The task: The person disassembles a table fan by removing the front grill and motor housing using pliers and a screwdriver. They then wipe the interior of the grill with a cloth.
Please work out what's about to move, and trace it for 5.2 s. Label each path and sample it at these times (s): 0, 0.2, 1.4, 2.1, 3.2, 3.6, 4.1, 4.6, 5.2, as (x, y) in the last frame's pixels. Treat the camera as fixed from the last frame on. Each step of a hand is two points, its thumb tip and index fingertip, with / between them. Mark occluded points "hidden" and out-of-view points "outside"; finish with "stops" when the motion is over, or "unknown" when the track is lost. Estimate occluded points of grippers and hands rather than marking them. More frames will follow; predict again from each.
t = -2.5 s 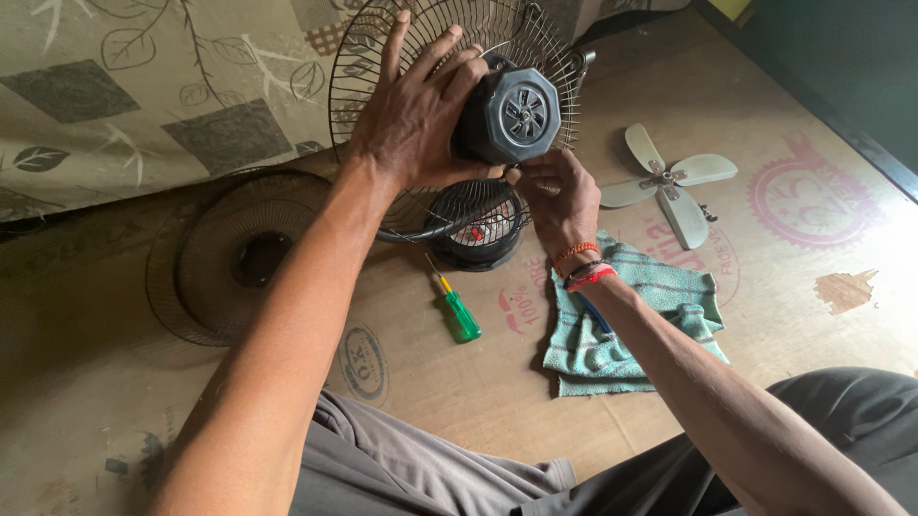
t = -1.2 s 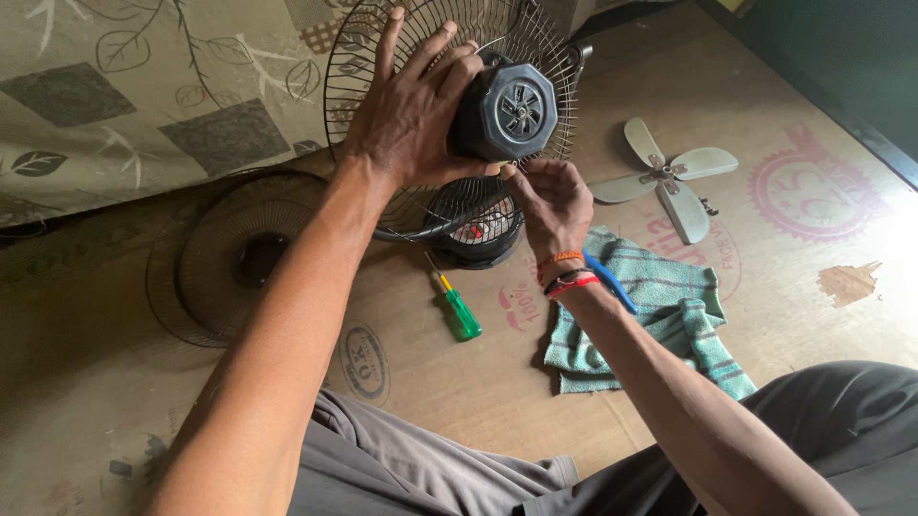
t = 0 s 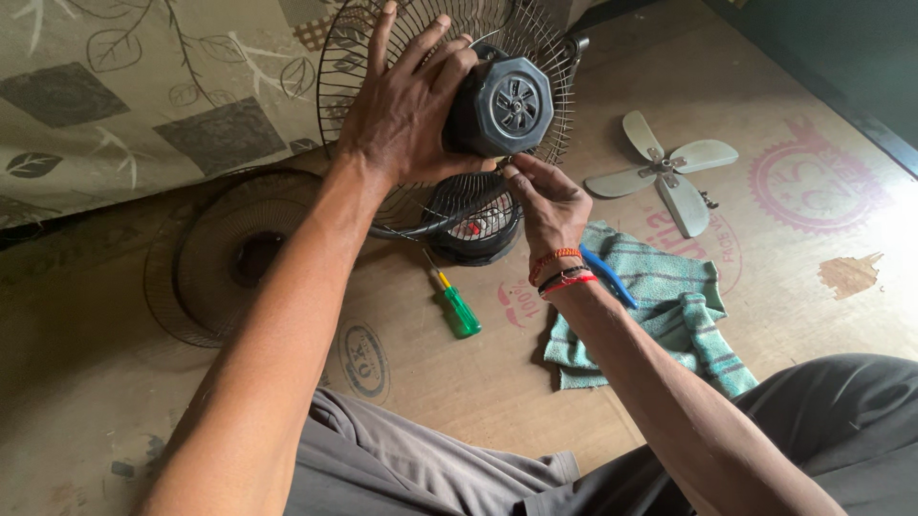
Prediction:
black fan motor: (501, 106) (501, 107) (500, 108) (500, 109) (490, 91) (477, 69) (456, 57) (447, 57) (442, 55)
wire fan grill on black stand: (448, 103) (448, 104) (447, 105) (447, 107) (455, 114) (465, 112) (476, 113) (475, 108) (472, 105)
left hand: (495, 173)/(466, 55) (492, 174)/(467, 56) (492, 174)/(470, 56) (492, 177)/(466, 59) (488, 156)/(451, 47) (486, 135)/(441, 44) (474, 109)/(425, 43) (463, 102)/(414, 51) (459, 96)/(406, 60)
right hand: (512, 172)/(518, 159) (510, 172)/(517, 157) (506, 169)/(516, 157) (508, 170)/(515, 158) (571, 176)/(567, 175) (571, 213)/(565, 212) (513, 142)/(495, 142) (514, 134)/(490, 132) (513, 136)/(498, 128)

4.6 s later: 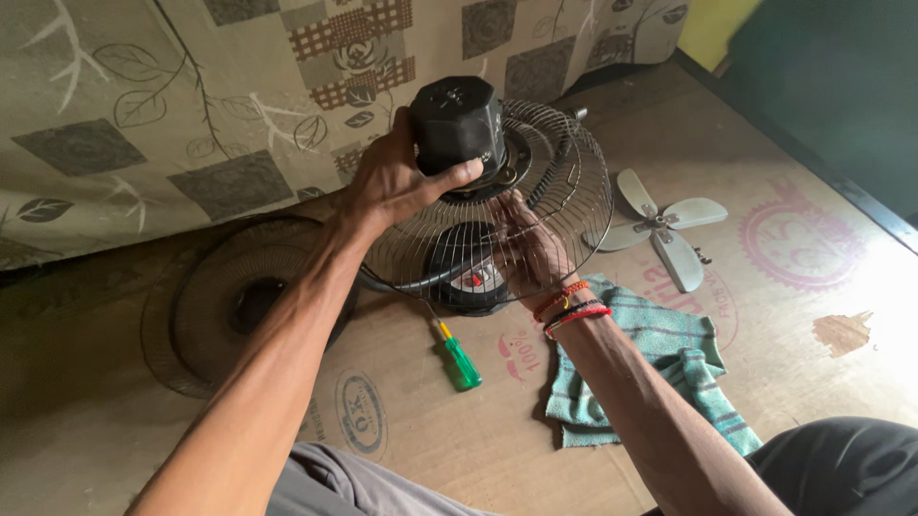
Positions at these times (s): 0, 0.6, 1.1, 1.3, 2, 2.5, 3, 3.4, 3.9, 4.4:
black fan motor: (458, 130) (453, 129) (442, 117) (439, 114) (504, 125) (623, 204) (597, 292) (566, 323) (553, 314) (572, 321)
wire fan grill on black stand: (482, 175) (479, 172) (481, 174) (482, 171) (507, 175) stops
left hand: (473, 173)/(425, 121) (470, 167)/(418, 130) (463, 153)/(413, 114) (462, 153)/(405, 115) (537, 176)/(467, 114) (699, 252)/(613, 172) (642, 340)/(589, 261) (589, 366)/(554, 302) (570, 355)/(522, 291) (583, 359)/(562, 317)
right hand: (518, 197)/(494, 194) (517, 199)/(503, 192) (513, 214)/(497, 194) (532, 258)/(516, 245) (626, 268)/(614, 274) (689, 248)/(642, 283) (626, 289)/(604, 323) (605, 305)/(593, 330) (614, 301)/(593, 304) (655, 279)/(602, 284)

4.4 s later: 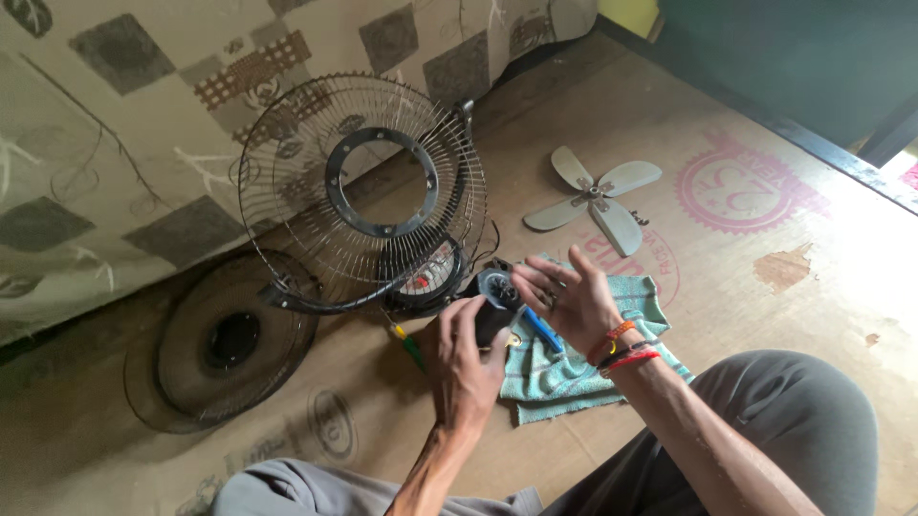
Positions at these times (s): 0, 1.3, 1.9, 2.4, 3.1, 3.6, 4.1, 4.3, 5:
small metal bolt with nut: (549, 297) (509, 270) stops
left hand: (507, 335)/(479, 300) (502, 269)/(502, 264) (506, 268)/(506, 266) (509, 270)/(506, 266) (509, 273)/(506, 272) (512, 273)/(507, 269) (504, 270)/(502, 263) stops
right hand: (572, 248)/(529, 260) (518, 275)/(513, 268) (527, 267)/(521, 264) (525, 268)/(517, 259) (520, 273)/(517, 266) (521, 265)/(522, 279) (519, 271)/(514, 262) (523, 265)/(517, 273) (520, 263)/(520, 273)

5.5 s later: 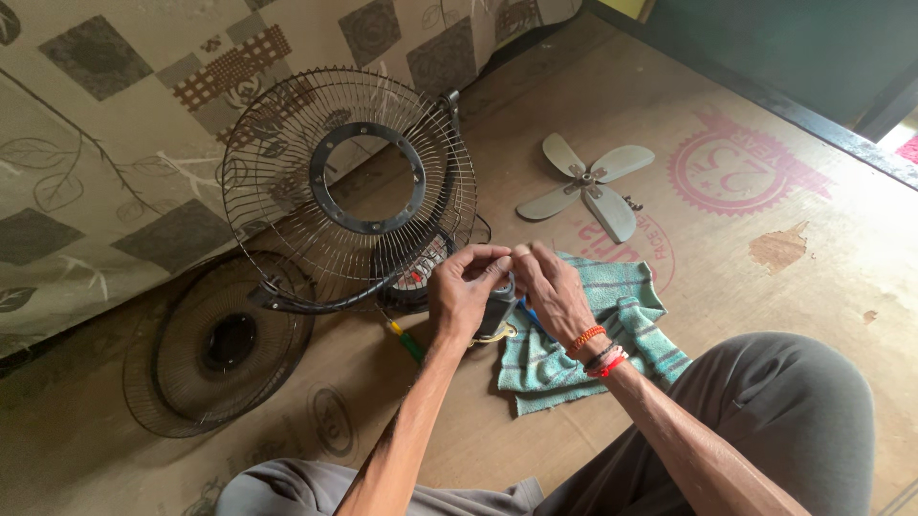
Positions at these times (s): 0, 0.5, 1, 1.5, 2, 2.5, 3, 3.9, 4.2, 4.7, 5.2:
black fan motor: (493, 308) (493, 308) (493, 308) (493, 308) (477, 303) (535, 251) (559, 247) (536, 247) stops
wire fan grill on black stand: (366, 179) (366, 179) (366, 179) (366, 179) (370, 185) (374, 183) (374, 190) (377, 195) (343, 178) (343, 178) (357, 174)
small metal bolt with nut: (514, 254) (536, 224) (663, 199) (656, 204) (649, 210) (649, 210) (649, 210) hidden hidden hidden hidden
left hand: (507, 260)/(506, 253) (528, 239)/(530, 231) (628, 227)/(622, 218) (526, 211)/(522, 199) (447, 249)/(454, 233) (428, 254)/(450, 237) (441, 249)/(448, 231) (382, 260)/(367, 228) (387, 307)/(385, 279) (304, 249)/(184, 224) (301, 255)/(250, 227)
right hand: (522, 250)/(522, 274) (543, 221)/(542, 252) (660, 197)/(670, 220) (601, 200)/(602, 194) (469, 323)/(488, 258) (550, 223)/(553, 239) (565, 229)/(600, 235) (564, 199)/(572, 183) (504, 252)/(505, 228) (462, 314)/(459, 273) (537, 267)/(548, 204)

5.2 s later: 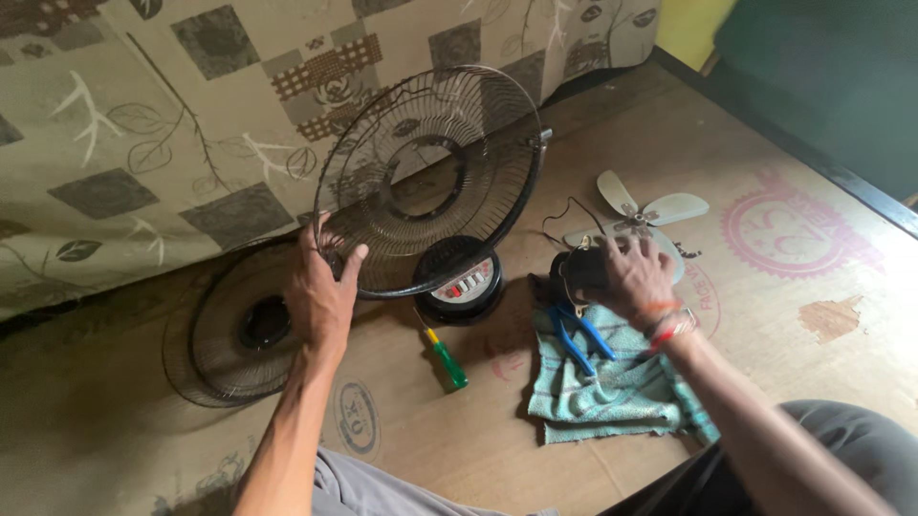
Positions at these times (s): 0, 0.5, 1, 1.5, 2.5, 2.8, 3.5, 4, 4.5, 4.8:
black fan motor: (585, 277) (607, 283) (635, 229) (632, 246) (620, 247) stops
wire fan grill on black stand: (427, 181) (423, 177) (426, 175) (424, 180) (415, 180) (418, 178) (394, 184) stops
blue-handled pliers: (572, 328) (572, 328) (572, 328) (572, 328) (527, 289) (496, 270) stops
green striped cloth: (617, 373) (617, 373) (617, 373) (617, 373) (617, 373) (614, 360) (456, 180) (413, 248) (385, 174) (465, 196)
left hand: (364, 249)/(323, 216) (374, 258)/(326, 213) (374, 261)/(325, 215) (375, 259)/(325, 217) (366, 259)/(317, 214) (367, 260)/(319, 213) (315, 143)/(314, 103) (307, 111)/(331, 94) (330, 107)/(343, 98) (331, 109)/(346, 93)
right hand: (580, 294)/(600, 234) (596, 322)/(595, 250) (607, 244)/(669, 197) (599, 273)/(665, 225) (525, 303)/(562, 311) (531, 301)/(552, 268) (504, 133)/(518, 127) (398, 299)/(373, 279) (400, 162)/(385, 142) (485, 206)/(497, 178)

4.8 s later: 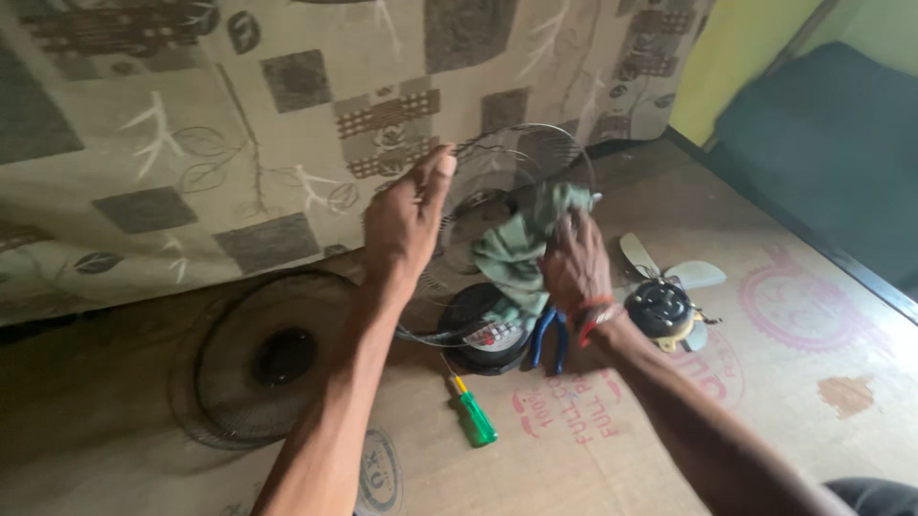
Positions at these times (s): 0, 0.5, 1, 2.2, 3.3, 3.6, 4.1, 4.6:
green striped cloth: (526, 251) (433, 300) (470, 321) (546, 388) (513, 177) (540, 225) (532, 180) (454, 294)
left hand: (447, 162)/(447, 147) (443, 163)/(444, 146) (448, 163)/(448, 143) (454, 168)/(453, 147) (482, 145)/(461, 158) (475, 143)/(472, 137) (479, 143)/(479, 135) (479, 144)/(479, 133)
right hand: (537, 261)/(551, 236) (451, 320)/(454, 281) (490, 347)/(478, 313) (576, 398)/(558, 377) (544, 193)/(530, 171) (561, 244)/(560, 231) (534, 176)/(548, 160) (462, 355)/(441, 304)

